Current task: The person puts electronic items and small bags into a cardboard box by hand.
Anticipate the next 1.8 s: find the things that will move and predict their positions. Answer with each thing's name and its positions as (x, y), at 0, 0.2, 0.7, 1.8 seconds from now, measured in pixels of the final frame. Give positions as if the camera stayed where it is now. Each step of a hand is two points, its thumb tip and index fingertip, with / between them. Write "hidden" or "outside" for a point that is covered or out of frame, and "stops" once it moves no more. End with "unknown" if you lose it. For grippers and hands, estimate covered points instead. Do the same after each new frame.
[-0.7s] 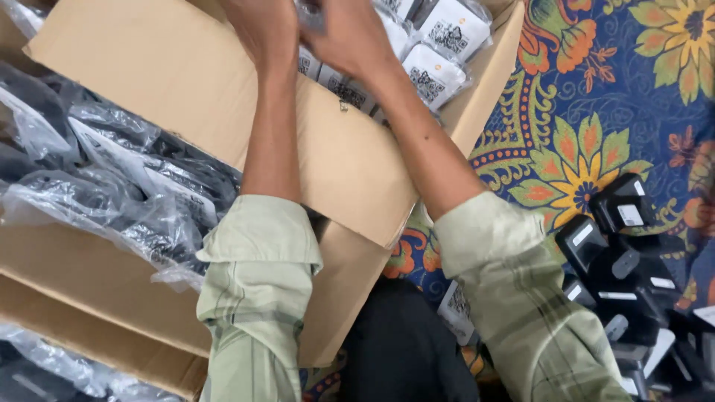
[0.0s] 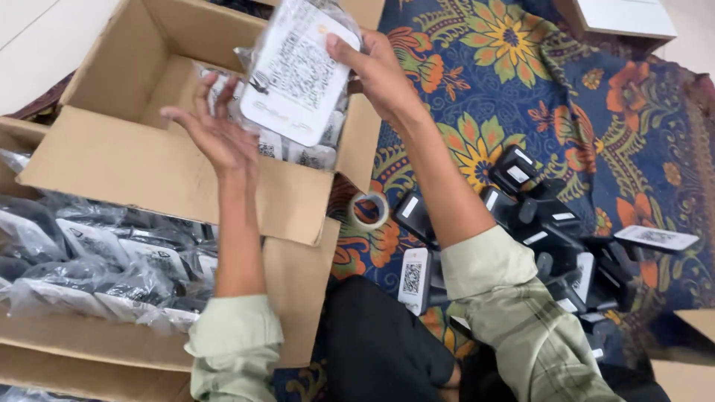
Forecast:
QR code device in clear plastic bag: (297, 69) (349, 112) (367, 178) (369, 160)
left hand: (161, 113)/(208, 80) (278, 136)/(313, 118) (354, 134)/(333, 159) (313, 173)/(365, 157)
right hand: (328, 42)/(324, 38) (360, 97)/(389, 49) (387, 145)/(376, 137) (417, 248)/(398, 237)

